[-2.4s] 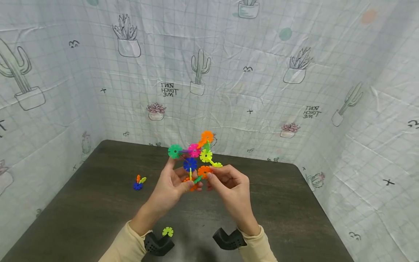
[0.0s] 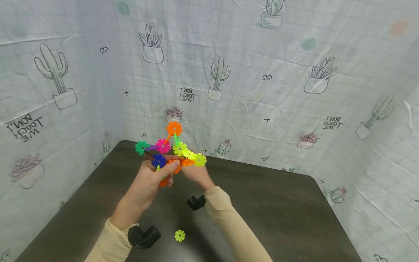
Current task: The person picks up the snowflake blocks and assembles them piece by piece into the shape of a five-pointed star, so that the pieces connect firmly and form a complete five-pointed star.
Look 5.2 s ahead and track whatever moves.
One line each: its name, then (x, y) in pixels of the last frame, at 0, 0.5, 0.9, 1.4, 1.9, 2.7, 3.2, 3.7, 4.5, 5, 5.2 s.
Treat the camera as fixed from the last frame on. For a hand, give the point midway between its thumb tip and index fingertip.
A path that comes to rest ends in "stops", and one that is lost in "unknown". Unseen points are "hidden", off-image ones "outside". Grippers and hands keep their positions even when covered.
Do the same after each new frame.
large multicolored snowflake block assembly: (170, 153) (170, 149) (172, 149) (190, 147) (201, 149) (205, 152) (206, 153) (205, 154) (206, 159) (205, 161) (204, 162)
small blue, orange and yellow snowflake block cluster: hidden hidden hidden (210, 175) (223, 178) (228, 171) (230, 168) (229, 170) (223, 173) (221, 176) (220, 177)
left hand: (189, 160) (186, 156) (188, 158) (205, 154) (218, 157) (222, 160) (223, 158) (222, 159) (221, 164) (218, 167) (218, 167)

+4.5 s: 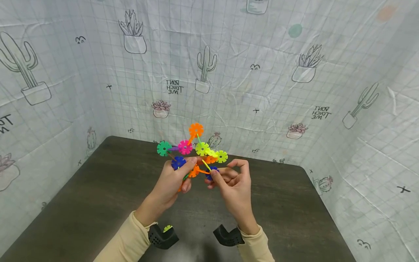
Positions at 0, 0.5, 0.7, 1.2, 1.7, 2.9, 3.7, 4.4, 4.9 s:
large multicolored snowflake block assembly: (192, 154) (191, 157) (190, 158) (193, 162) (195, 161) (200, 150) (196, 149) stops
small blue, orange and yellow snowflake block cluster: (208, 170) (205, 173) (204, 173) (207, 183) (208, 184) (205, 173) (195, 176) (191, 176) (187, 172)
left hand: (207, 159) (204, 162) (204, 163) (207, 170) (208, 172) (196, 159) (206, 159) (208, 162) (209, 169)

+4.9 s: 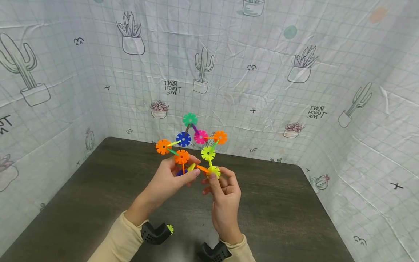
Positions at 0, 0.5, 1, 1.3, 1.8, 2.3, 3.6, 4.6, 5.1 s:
large multicolored snowflake block assembly: (194, 146) (191, 148) (189, 148) (189, 148) (186, 148) (185, 149) (201, 141) (206, 139) (204, 139)
small blue, orange and yellow snowflake block cluster: (185, 170) (183, 169) (181, 167) (181, 167) (179, 167) (177, 168) (195, 169) (199, 167) (199, 168)
single lime-yellow snowflake block: (170, 229) (170, 229) (170, 229) (170, 229) (168, 229) (173, 239) (211, 171) (218, 162) (213, 160)
left hand: (207, 167) (205, 166) (203, 166) (202, 166) (200, 166) (199, 166) (212, 158) (214, 164) (214, 165)
right hand: (221, 171) (217, 172) (207, 183) (184, 224) (174, 229) (180, 231) (222, 167) (229, 161) (225, 158)

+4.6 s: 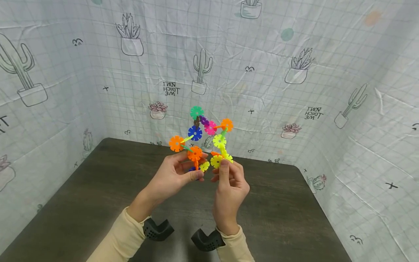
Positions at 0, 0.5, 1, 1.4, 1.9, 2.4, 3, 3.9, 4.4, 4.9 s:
small blue, orange and yellow snowflake block cluster: (198, 167) (198, 168) (196, 168) (194, 168) (193, 170) (195, 169) (194, 171) (190, 173) stops
single lime-yellow snowflake block: (217, 162) (213, 160) (209, 160) (207, 162) (206, 164) (207, 164) (210, 167) (205, 162) stops
right hand: (227, 161) (224, 158) (220, 160) (218, 162) (217, 164) (216, 165) (221, 170) (230, 176) (226, 176) (232, 168)

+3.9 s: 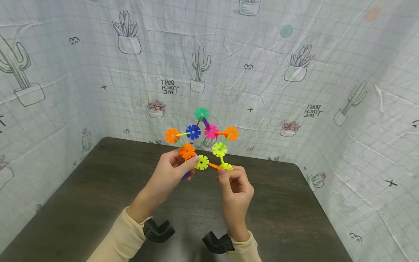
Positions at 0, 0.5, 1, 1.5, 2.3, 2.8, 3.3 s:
large multicolored snowflake block assembly: (202, 142) (201, 142) (199, 143) (198, 146) (198, 148) (207, 152) hidden
small blue, orange and yellow snowflake block cluster: (188, 172) (187, 173) (186, 174) (185, 180) (184, 179) (190, 181) hidden
single lime-yellow snowflake block: (202, 162) (202, 162) (201, 163) (201, 169) (200, 169) (207, 173) hidden
left hand: (206, 160) (206, 160) (205, 161) (205, 167) (206, 168) (213, 169) unknown
right hand: (228, 175) (225, 175) (231, 168) (229, 168) (228, 170) (244, 148) unknown

